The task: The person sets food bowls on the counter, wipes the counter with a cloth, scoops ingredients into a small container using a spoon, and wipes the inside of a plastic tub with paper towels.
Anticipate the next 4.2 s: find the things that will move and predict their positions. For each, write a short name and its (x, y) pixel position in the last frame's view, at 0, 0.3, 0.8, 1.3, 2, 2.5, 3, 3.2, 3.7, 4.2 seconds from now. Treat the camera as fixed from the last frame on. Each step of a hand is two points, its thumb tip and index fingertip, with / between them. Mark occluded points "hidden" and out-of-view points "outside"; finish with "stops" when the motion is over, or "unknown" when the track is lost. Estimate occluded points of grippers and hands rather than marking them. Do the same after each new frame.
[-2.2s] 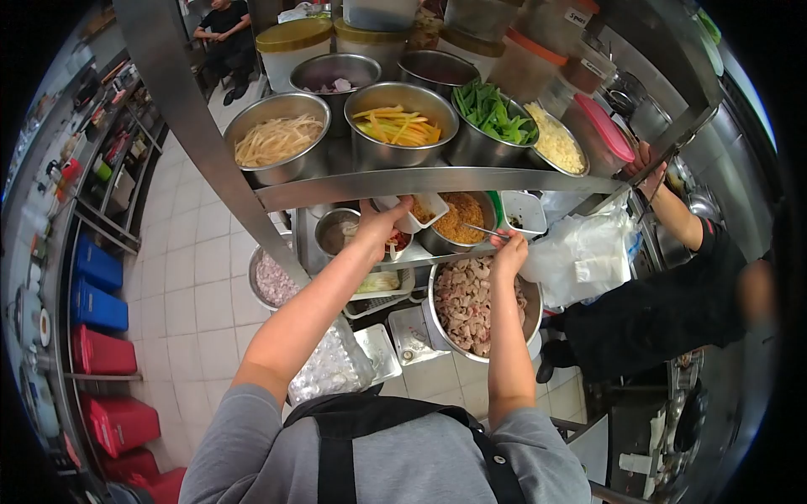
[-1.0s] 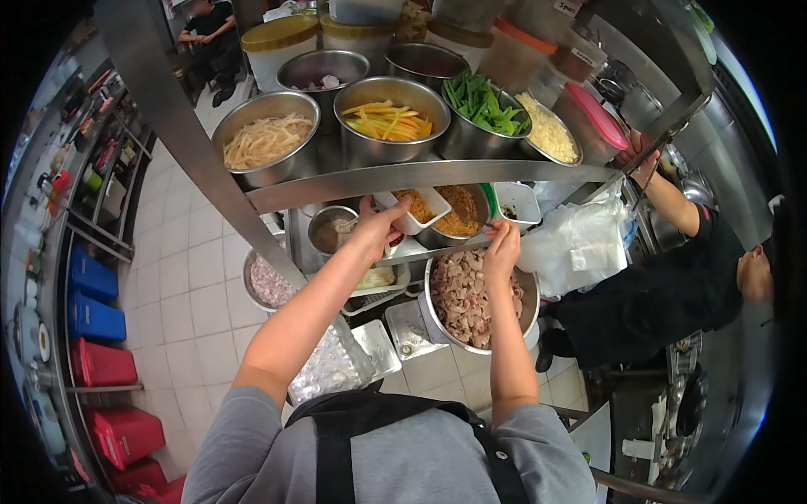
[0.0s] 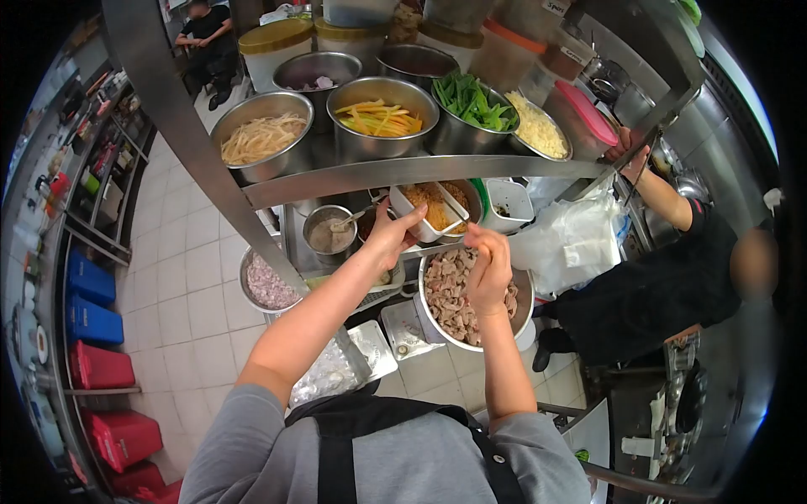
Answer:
small white rectangular container: (426, 209) (405, 228) (275, 337) (136, 370) (101, 301) (88, 210) (87, 179) (89, 157) (103, 126) (96, 124)
metal serving spoon: (451, 210) (474, 212) (331, 265) hidden hidden hidden hidden hidden hidden hidden
small metal spoon: hidden (370, 209) (248, 309) (104, 350) (72, 290) (70, 192) (78, 171) (80, 144) (105, 123) (98, 119)
left hand: (425, 207)/(393, 200) (397, 235)/(375, 223) (252, 352)/(259, 318) (124, 379)/(133, 355) (91, 311)/(101, 306) (80, 216)/(85, 221) (81, 181)/(84, 193) (84, 161)/(86, 170) (99, 128)/(100, 136) (94, 123)/(92, 133)
right hand: (492, 242)/(486, 236) (507, 229)/(497, 226) (285, 312)/(281, 305) (107, 354)/(107, 345) (78, 287)/(75, 285) (77, 190)/(74, 188) (83, 168)/(80, 167) (85, 141)/(84, 140) (107, 122)/(110, 121) (100, 116)/(100, 118)

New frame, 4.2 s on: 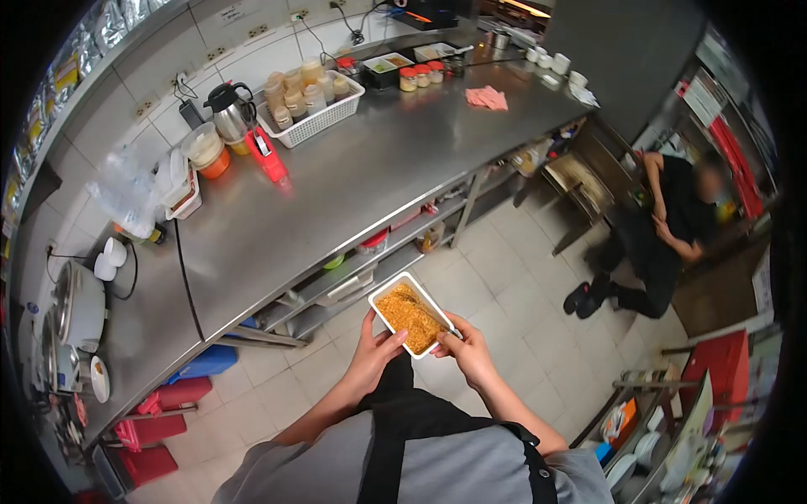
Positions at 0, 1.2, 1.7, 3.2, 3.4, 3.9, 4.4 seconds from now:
small white rectangular container: (411, 315) (415, 46) (413, 56) (413, 56) (413, 56) hidden hidden
small metal spoon: (431, 316) (425, 44) (425, 48) hidden hidden hidden hidden
pink cleaning cloth: (485, 97) (485, 97) (485, 97) (300, 215) (258, 224) (222, 339) (175, 324)
left hand: (401, 333)/(378, 310) (438, 174)/(403, 165) (434, 181)/(401, 169) (277, 308)/(262, 311) (252, 301)/(235, 299) (217, 369)/(201, 370) (202, 464)/(195, 462)
right hand: (441, 335)/(439, 313) (428, 50)/(428, 46) (427, 52)/(432, 46) (295, 221)/(281, 218) (251, 216)/(239, 212) (210, 345)/(206, 350) (152, 334)/(147, 317)

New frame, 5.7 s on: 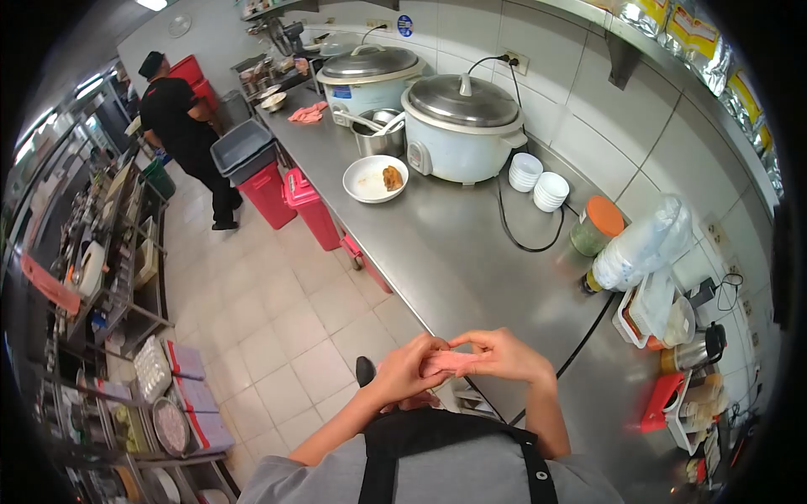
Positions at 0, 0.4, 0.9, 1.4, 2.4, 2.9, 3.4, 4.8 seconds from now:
pink cleaning cloth: (446, 365) (401, 302) (386, 267) (446, 254) (446, 293) hidden hidden hidden
left hand: (448, 372)/(442, 350) (351, 300)/(354, 287) (347, 248)/(359, 222) (389, 258)/(394, 244) (409, 261)/(420, 259) (441, 482)/(456, 491) outside unknown
right hand: (463, 362)/(457, 353) (433, 289)/(435, 283) (406, 255)/(415, 248) (449, 200)/(450, 198) (478, 317)/(485, 308) outside outside unknown

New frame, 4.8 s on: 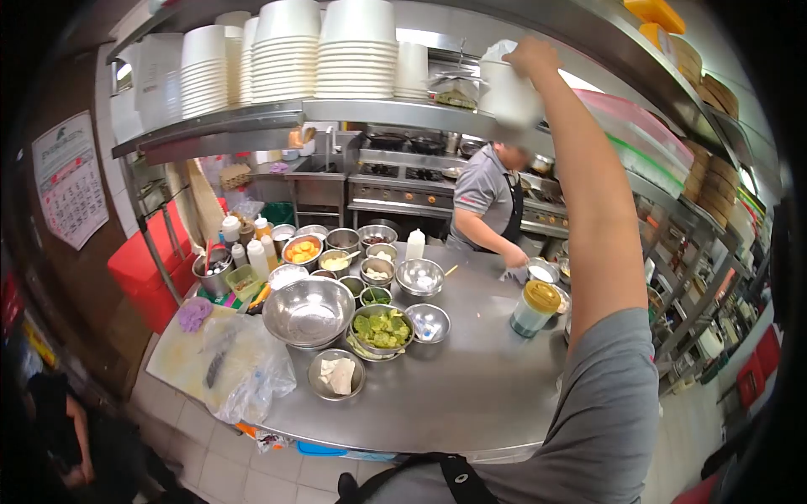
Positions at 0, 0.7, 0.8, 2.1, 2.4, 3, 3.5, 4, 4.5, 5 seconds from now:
white paper towels: (501, 52) (519, 49) (522, 44) outside hidden hidden hidden hidden hidden hidden
left hand: (305, 468)/(300, 469) (299, 417)/(294, 415) (300, 415)/(295, 412) outside unknown
right hand: (505, 57)/(526, 48) (523, 46)/(532, 36) (527, 36)/(534, 31) unknown

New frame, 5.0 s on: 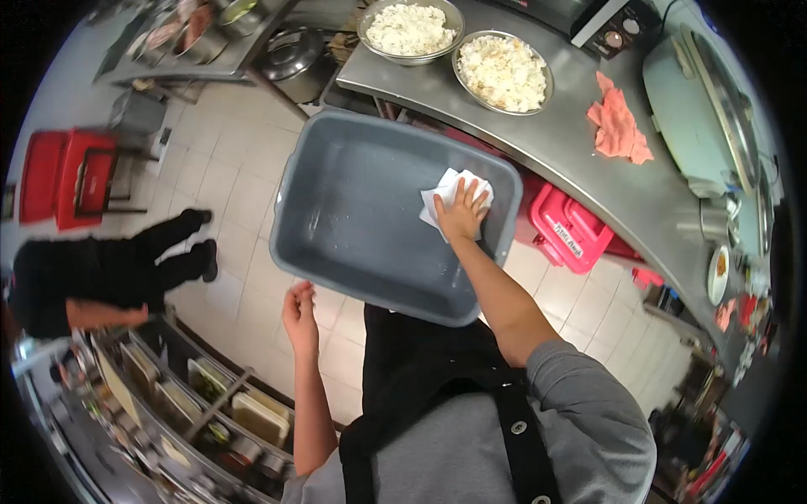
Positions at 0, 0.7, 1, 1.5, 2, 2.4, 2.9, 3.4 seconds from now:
white paper towels: (454, 202) (360, 160) (328, 180) (385, 239) (459, 253) (390, 251) (314, 223) (393, 217)
left hand: (304, 292)/(306, 283) (286, 175)/(289, 166) (286, 184)/(287, 172) (298, 189)/(287, 171) stops
right hand: (439, 198)/(465, 180) (342, 157)/(357, 139) (314, 182)/(325, 162) (377, 231)/(373, 231) (438, 271)/(449, 242) (369, 254)/(388, 231) (317, 230)/(325, 206) (390, 231)/(390, 214)

